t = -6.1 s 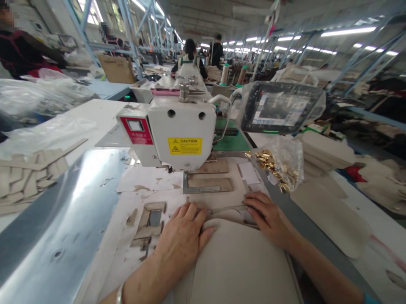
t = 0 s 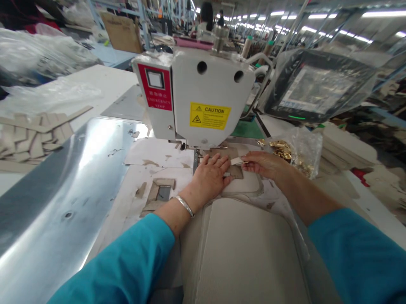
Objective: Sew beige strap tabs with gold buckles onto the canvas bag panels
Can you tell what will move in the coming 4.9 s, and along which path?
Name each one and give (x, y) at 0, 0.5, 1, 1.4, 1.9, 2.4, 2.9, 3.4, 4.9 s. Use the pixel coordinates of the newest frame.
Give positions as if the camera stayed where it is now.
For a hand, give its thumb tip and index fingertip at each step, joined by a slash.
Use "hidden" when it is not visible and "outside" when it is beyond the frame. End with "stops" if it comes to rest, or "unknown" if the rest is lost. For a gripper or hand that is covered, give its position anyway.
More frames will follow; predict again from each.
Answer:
beige canvas bag panel: (233, 172) (233, 172) (233, 172) (233, 172) (233, 172) (233, 172) (218, 171) (190, 169) (231, 167)
beige strap tab: (231, 162) (230, 162) (229, 163) (220, 162) (222, 162) (223, 162) (207, 161) (186, 159) (221, 159)
gold metal buckle: (245, 161) (245, 164) (242, 165) (241, 163) (241, 163) (243, 165) (228, 164) (207, 161) (243, 162)
right hand: (239, 160)/(245, 158) (240, 162)/(245, 159) (239, 162)/(242, 161) (239, 163)/(241, 162) (238, 164)/(243, 165) (241, 162)/(244, 165) (225, 162)/(228, 164) (205, 160)/(207, 162) (241, 161)/(243, 162)

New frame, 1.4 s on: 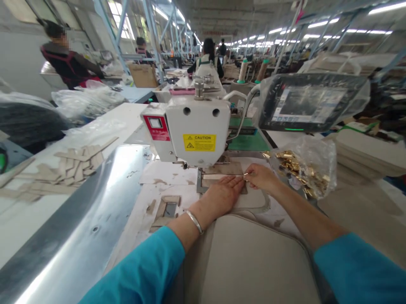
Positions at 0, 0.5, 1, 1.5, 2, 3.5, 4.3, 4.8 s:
beige canvas bag panel: (235, 186) (235, 186) (235, 186) (217, 187) (191, 186) (234, 182) (286, 200) (361, 225)
beige canvas bag panel: (255, 263) (255, 263) (255, 263) (255, 263) (255, 263) (256, 272) (258, 290) (261, 291)
beige strap tab: (223, 177) (226, 177) (226, 177) (211, 177) (191, 176) (224, 174) hidden hidden
gold metal buckle: (246, 177) (245, 177) (247, 179) (231, 178) (211, 177) (246, 176) hidden hidden
left hand: (239, 193)/(244, 181) (221, 195)/(216, 183) (222, 195)/(218, 185) (204, 192)/(200, 185) (186, 191)/(179, 186) (235, 240)/(233, 224) (228, 237)/(238, 236) (231, 238)/(243, 232)
right hand: (243, 177)/(246, 175) (242, 178)/(247, 179) (245, 176)/(248, 179) (229, 176)/(231, 179) (209, 176)/(210, 178) (244, 175)/(246, 176) unknown

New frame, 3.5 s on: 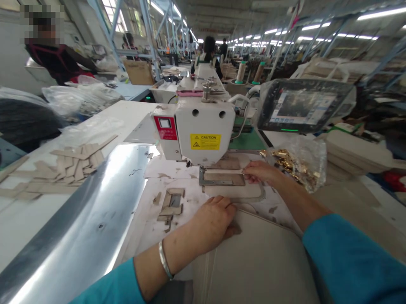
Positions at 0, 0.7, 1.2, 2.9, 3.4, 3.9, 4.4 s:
beige canvas bag panel: (233, 179) (281, 193) (349, 213) stops
beige canvas bag panel: (257, 258) (260, 271) (262, 273) (235, 181) (232, 180) stops
left hand: (236, 232)/(234, 218) (231, 229)/(239, 227) (233, 230)/(244, 224) (238, 232)/(222, 203) (233, 223)/(225, 203) (234, 221)/(226, 212) (233, 220)/(225, 212)

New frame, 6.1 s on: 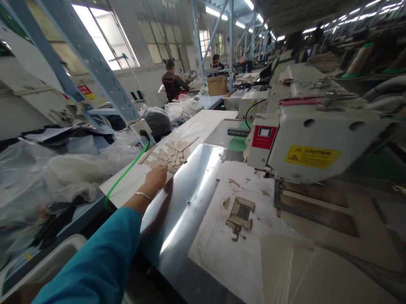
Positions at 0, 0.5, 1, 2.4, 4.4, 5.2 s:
beige strap tab: (165, 169) hidden hidden (366, 247) (337, 215) (340, 213)
gold metal buckle: hidden hidden outside (369, 240) (351, 248) (355, 250)

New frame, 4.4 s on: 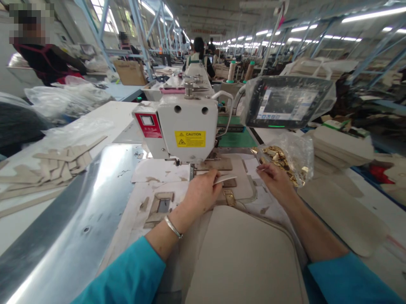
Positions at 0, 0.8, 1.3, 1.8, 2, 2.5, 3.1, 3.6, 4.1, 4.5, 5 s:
beige strap tab: (222, 179) (222, 177) (227, 181) (232, 185) (230, 185) (213, 192) (218, 172) (219, 172) stops
gold metal buckle: (230, 198) (231, 198) (248, 188) (241, 184) (238, 183) (232, 176) (226, 168) (229, 168) (235, 173) (234, 173) (233, 170)
left hand: (216, 184)/(220, 179) (224, 179)/(220, 180) (226, 184)/(222, 186) (227, 186)/(225, 185) (227, 189)/(227, 190) (233, 190)/(235, 186) (227, 186)/(220, 168) stops
right hand: (257, 171)/(258, 170) (236, 197)/(229, 196) (247, 179)/(247, 180) (238, 188)/(237, 177) (236, 188)/(235, 181) (234, 194)/(228, 193) (223, 169)/(228, 173) (225, 172)/(228, 172) (226, 175)/(234, 172) (228, 175)/(238, 172) (233, 169)/(238, 170)

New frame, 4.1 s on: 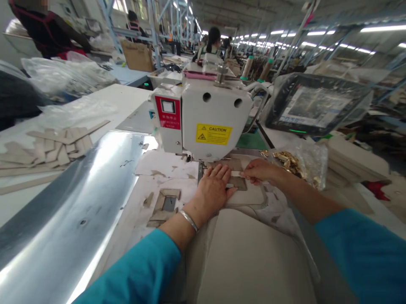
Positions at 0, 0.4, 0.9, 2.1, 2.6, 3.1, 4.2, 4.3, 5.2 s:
beige canvas bag panel: (236, 182) (236, 182) (236, 182) (236, 182) (236, 182) (236, 182) (236, 182) (236, 182) (228, 181)
beige strap tab: (232, 173) (232, 173) (232, 173) (233, 173) (233, 173) (232, 173) (229, 173) (229, 173) (218, 173)
gold metal buckle: (247, 176) (247, 176) (246, 172) (249, 175) (250, 175) (247, 176) (246, 175) (246, 175) (238, 175)
right hand: (236, 177)/(246, 175) (238, 177)/(249, 175) (244, 171)/(250, 173) (244, 174)/(247, 170) (245, 174)/(246, 171) (244, 174)/(246, 174) (244, 174)/(246, 176) (244, 174)/(247, 176) (237, 173)/(240, 177)

